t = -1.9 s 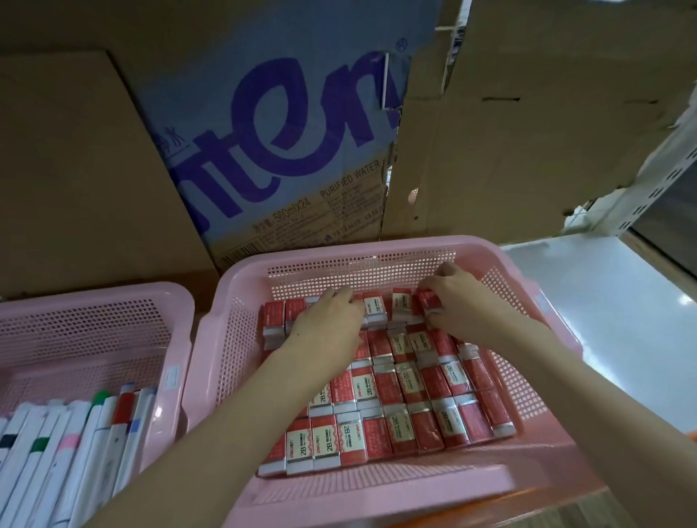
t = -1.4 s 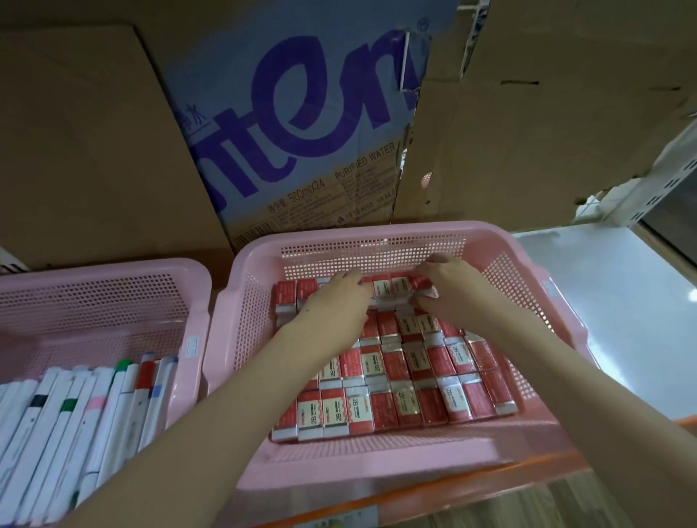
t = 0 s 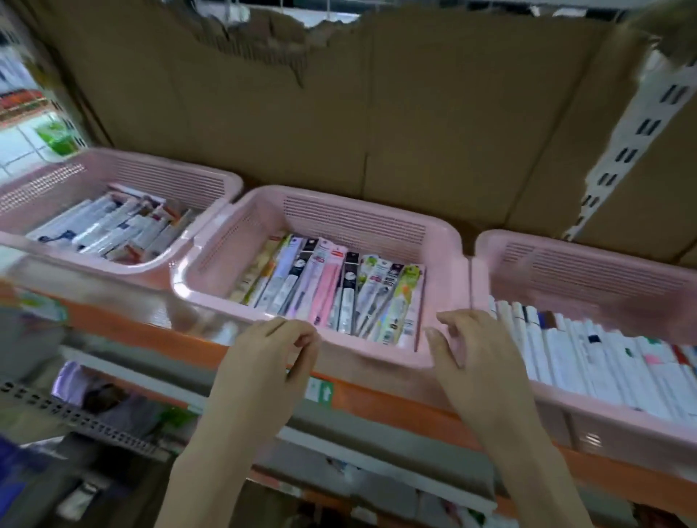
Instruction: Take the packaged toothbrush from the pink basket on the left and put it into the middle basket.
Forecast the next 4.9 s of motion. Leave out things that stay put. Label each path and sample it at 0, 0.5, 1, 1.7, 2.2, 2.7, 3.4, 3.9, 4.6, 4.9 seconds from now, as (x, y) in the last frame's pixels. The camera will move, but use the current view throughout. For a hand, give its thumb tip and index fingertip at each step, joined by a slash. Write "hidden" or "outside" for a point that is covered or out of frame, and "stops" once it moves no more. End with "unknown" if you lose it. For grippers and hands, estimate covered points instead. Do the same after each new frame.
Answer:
left hand: (318, 341)/(316, 346) (182, 254)/(189, 251) (90, 223)/(96, 218) (94, 214)/(112, 204) (135, 237)/(133, 231) (149, 255)/(164, 244) (134, 218)/(130, 222) (140, 223)/(133, 199) (119, 227)/(116, 215) (112, 234)/(124, 221)
right hand: (433, 333)/(435, 322) (256, 240)/(264, 231) (132, 215)/(149, 210) (157, 253)/(171, 242) (168, 215)/(183, 204) (176, 211)/(185, 197) (157, 222)/(199, 207) (153, 230)/(194, 211) (169, 237)/(196, 226) (162, 227)/(180, 225)

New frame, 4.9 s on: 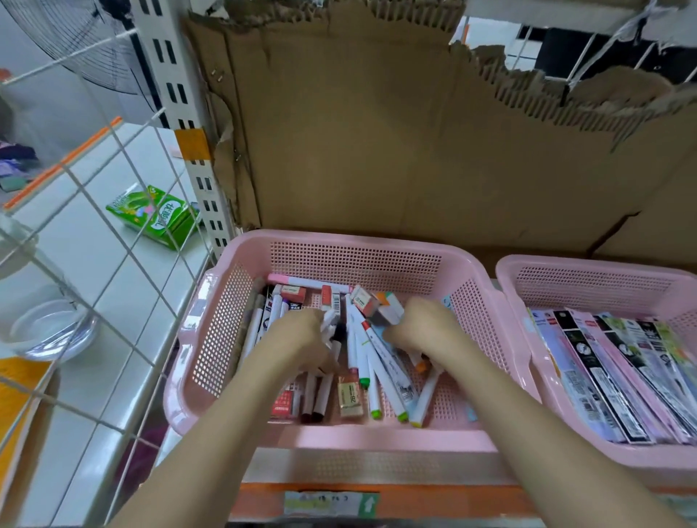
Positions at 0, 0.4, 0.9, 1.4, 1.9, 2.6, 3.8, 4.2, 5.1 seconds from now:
bunch of white markers with a purple cap: (323, 332) (329, 311) (517, 326) (693, 354) outside outside outside outside outside
bunch of white markers with orange and green caps: (405, 332) (433, 321) outside outside outside outside outside outside outside
small bunch of red and white erasers: hidden hidden (540, 304) outside outside outside outside outside hidden
left hand: (337, 357)/(320, 329) (354, 315)/(341, 314) (551, 300)/(545, 313) outside outside outside outside outside outside
right hand: (387, 330)/(400, 321) (411, 325)/(417, 325) (646, 299)/(650, 330) outside outside outside outside outside outside

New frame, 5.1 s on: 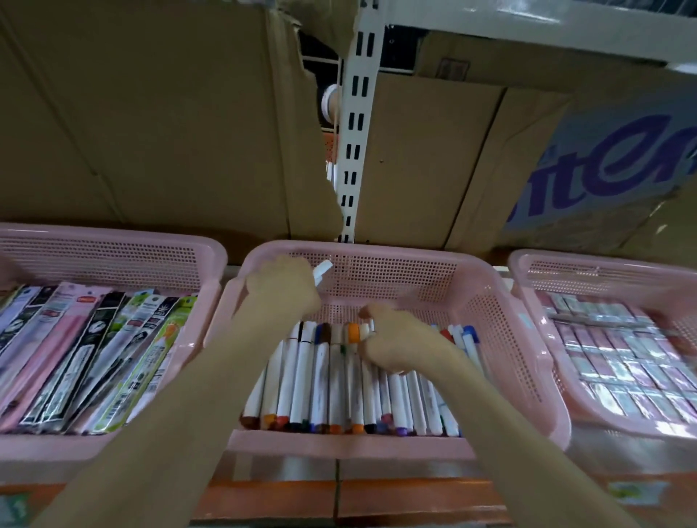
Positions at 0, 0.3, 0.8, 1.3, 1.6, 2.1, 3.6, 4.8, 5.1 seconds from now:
bunch of white markers with a purple cap: (305, 292) (292, 311) (360, 312) (345, 304) (286, 312) (335, 321) (358, 323) (399, 386) (399, 386)
small bunch of red and white erasers: hidden hidden hidden hidden (316, 303) hidden (323, 260) (315, 297) (445, 302)
red and white eraser: hidden hidden hidden hidden hidden (424, 313) (391, 332) (493, 302) (516, 296)
left hand: (310, 290)/(303, 285) (309, 304)/(310, 289) (384, 307)/(376, 311) (372, 298)/(363, 313) (321, 283)/(311, 297) (356, 307)/(346, 300) (321, 231)/(324, 229) (339, 281)/(341, 283) (475, 294)/(465, 291)
right hand: (359, 336)/(358, 322) (384, 333)/(373, 295) (426, 309)/(414, 292) (409, 327)/(398, 318) (381, 356)/(383, 321) (387, 297)/(385, 308) (351, 334)/(359, 339) (386, 309)/(387, 323) (500, 295)/(491, 286)

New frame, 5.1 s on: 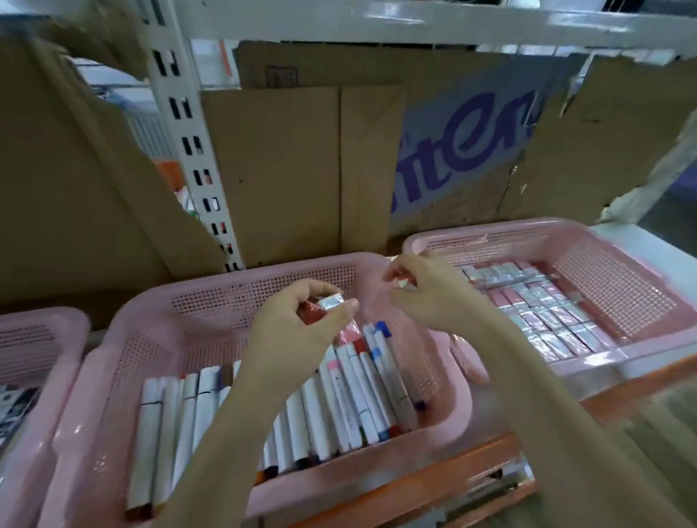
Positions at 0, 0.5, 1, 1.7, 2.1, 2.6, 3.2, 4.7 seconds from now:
small bunch of red and white erasers: (328, 312) (519, 277) (509, 313) (493, 322) (501, 318) (509, 313) (503, 303) (515, 319)
red and white eraser: (405, 284) (497, 298) (563, 308) (560, 309) (553, 311) (568, 288) (551, 261) (561, 262)
left hand: (354, 297)/(346, 296) (540, 273)/(519, 269) (516, 297)/(493, 295) (488, 309)/(469, 290) (506, 343)/(496, 296) (532, 319)/(504, 292) (514, 311)/(489, 282) (504, 303)/(494, 294)
right hand: (390, 287)/(382, 281) (532, 299)/(521, 291) (554, 313)/(540, 295) (549, 325)/(524, 291) (544, 326)/(509, 284) (552, 305)/(540, 281) (546, 270)/(532, 246) (545, 324)/(525, 316)

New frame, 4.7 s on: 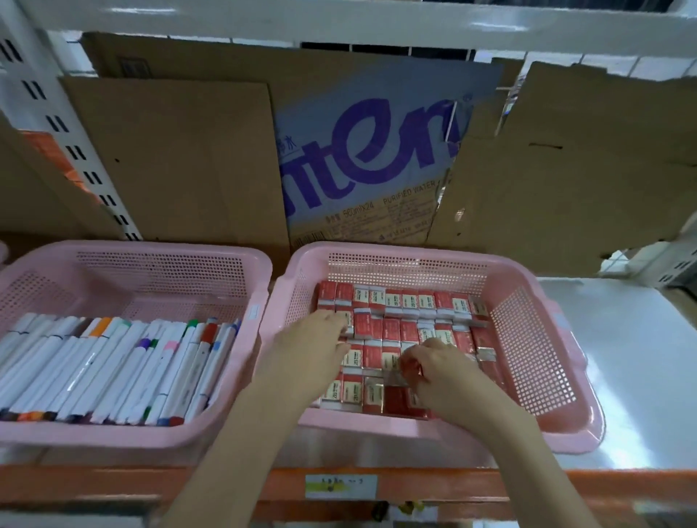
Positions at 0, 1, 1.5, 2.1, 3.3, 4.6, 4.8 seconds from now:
left hand: (353, 335)/(353, 323) outside outside outside outside outside outside
right hand: (412, 372)/(404, 358) outside outside outside outside outside outside

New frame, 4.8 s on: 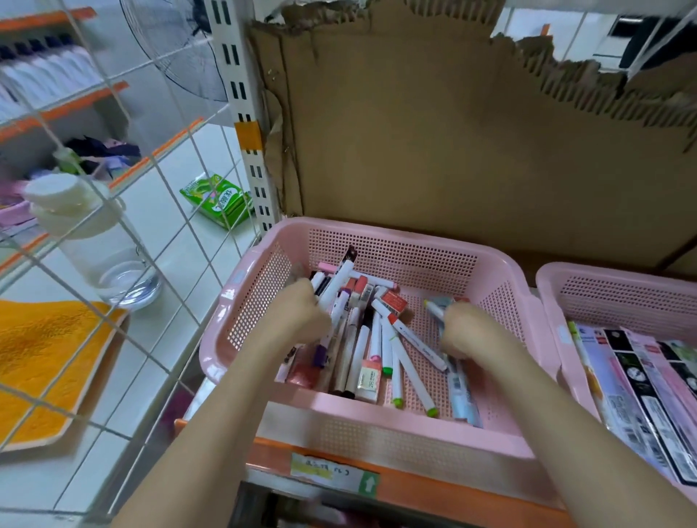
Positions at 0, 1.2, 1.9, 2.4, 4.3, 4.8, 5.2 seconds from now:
black toothbrush package bunched with white markers: (330, 296) (365, 277) (465, 277) outside hidden outside outside
light blue packaged toothbrushes: (455, 365) (439, 309) (626, 325) outside hidden outside outside
white marker with a yellow cap: (438, 314) (436, 306) (592, 318) outside outside outside outside
left hand: (316, 314)/(314, 301) (365, 284)/(350, 283) (468, 295)/(479, 284) outside unknown
right hand: (444, 338)/(447, 329) (445, 330)/(447, 315) (555, 334)/(563, 336) outside outside outside outside

